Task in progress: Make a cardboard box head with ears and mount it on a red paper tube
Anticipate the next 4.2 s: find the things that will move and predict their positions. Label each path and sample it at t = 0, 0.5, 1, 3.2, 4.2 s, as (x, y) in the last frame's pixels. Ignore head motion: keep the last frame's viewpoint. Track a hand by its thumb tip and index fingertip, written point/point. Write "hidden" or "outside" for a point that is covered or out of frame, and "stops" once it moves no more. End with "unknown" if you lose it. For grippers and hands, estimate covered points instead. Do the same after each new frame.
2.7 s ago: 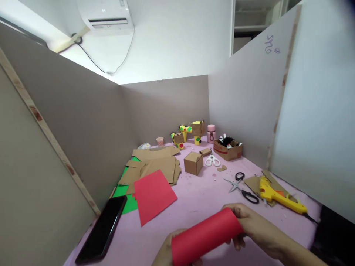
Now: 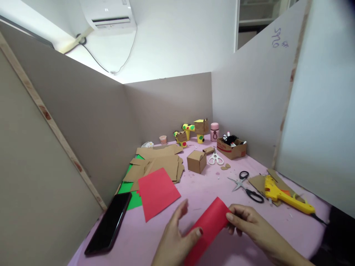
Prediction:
red paper sheet (rolled tube): (207, 229) (207, 223) (187, 171) (188, 177) (226, 229)
left hand: (197, 225)/(185, 203) (213, 244)/(212, 221) (195, 177)/(190, 170) (194, 176)/(192, 172) (188, 228)/(184, 210)
right hand: (224, 213)/(227, 226) (219, 205)/(218, 207) (200, 157)/(204, 149) unknown

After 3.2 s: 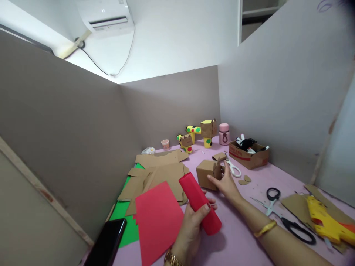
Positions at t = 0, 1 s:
red paper sheet (rolled tube): (200, 202) outside
left hand: (209, 203)/(204, 194) outside/(196, 251)

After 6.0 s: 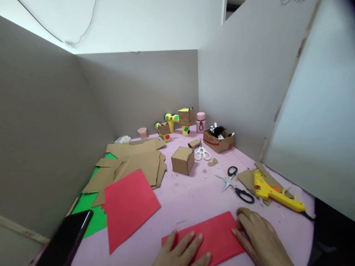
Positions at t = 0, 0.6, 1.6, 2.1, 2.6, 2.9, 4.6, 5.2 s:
red paper sheet (rolled tube): (208, 239) (202, 238) (204, 246) (205, 238) (198, 240) (199, 238) outside outside
left hand: outside/(211, 253) outside/(214, 255) outside outside/(170, 256) outside/(168, 243) (199, 265)/(187, 227) outside outside
right hand: (235, 226)/(237, 228) (225, 250)/(211, 238) outside/(239, 247) outside/(200, 262) outside/(220, 233) outside/(202, 226) outside outside

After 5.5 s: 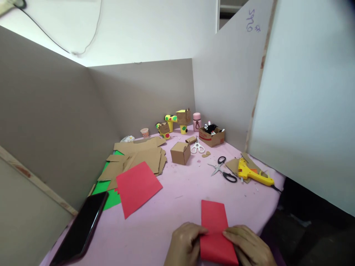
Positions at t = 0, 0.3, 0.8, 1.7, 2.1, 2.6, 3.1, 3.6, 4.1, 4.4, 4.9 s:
red paper sheet (rolled tube): (216, 233) (216, 231) (216, 227) (213, 231) (210, 236) (206, 227) (201, 230) (206, 244) (200, 234) (202, 231) (202, 235)
left hand: (198, 238)/(210, 235) (202, 236)/(211, 236) (203, 224)/(206, 211) (212, 236)/(202, 231) (209, 241)/(197, 236) (192, 228)/(192, 209) (210, 255)/(200, 208) outside/(212, 251) outside/(195, 205) (213, 255)/(208, 218) (217, 255)/(204, 213)
right hand: (235, 242)/(223, 235) (236, 236)/(227, 235) (233, 227)/(228, 202) (218, 239)/(213, 231) (209, 236)/(216, 236) (210, 215)/(215, 227) (209, 220)/(205, 224) (208, 236)/(205, 230) (208, 220)/(206, 227) (203, 220)/(202, 228) (206, 227)/(204, 227)

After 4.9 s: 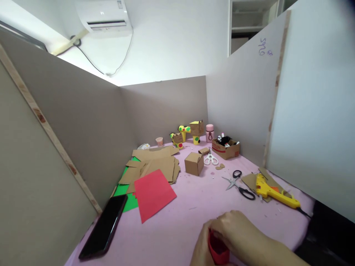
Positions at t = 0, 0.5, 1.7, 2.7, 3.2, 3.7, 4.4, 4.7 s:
red paper sheet (rolled tube): (219, 250) (216, 246) (185, 175) (185, 178) (183, 176) stops
small cardboard box head with ears: (194, 163) (194, 163) (195, 154) (183, 158) (185, 157) (184, 160) (198, 160) (198, 159)
left hand: outside/(220, 225) (235, 259)/(227, 235) (191, 177)/(188, 171) (191, 176)/(188, 172) (190, 174)/(186, 167) (190, 175)/(186, 167) unknown
right hand: (222, 241)/(220, 240) (216, 246)/(206, 218) (193, 158)/(207, 144) (192, 156)/(200, 142) (189, 167)/(199, 142) (189, 168)/(197, 143) (197, 160)/(203, 150) (186, 170)/(180, 166)

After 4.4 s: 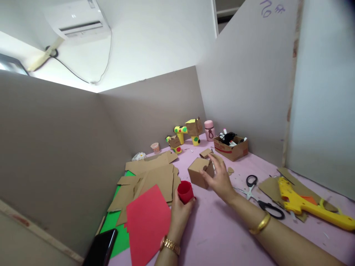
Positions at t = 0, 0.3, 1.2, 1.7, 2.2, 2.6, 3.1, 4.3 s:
red paper sheet (rolled tube): (184, 196) (184, 195) (185, 196) (185, 190) (184, 197) (185, 197) (185, 198) (192, 194)
small cardboard box head with ears: (200, 172) (200, 172) (199, 173) (200, 166) (182, 177) stops
right hand: (199, 173)/(205, 157) (186, 189)/(179, 184) (197, 181)/(215, 157) (201, 172)/(219, 150) (184, 191)/(196, 156) (187, 187)/(200, 155) (186, 186)/(199, 156) (197, 189)/(194, 156)

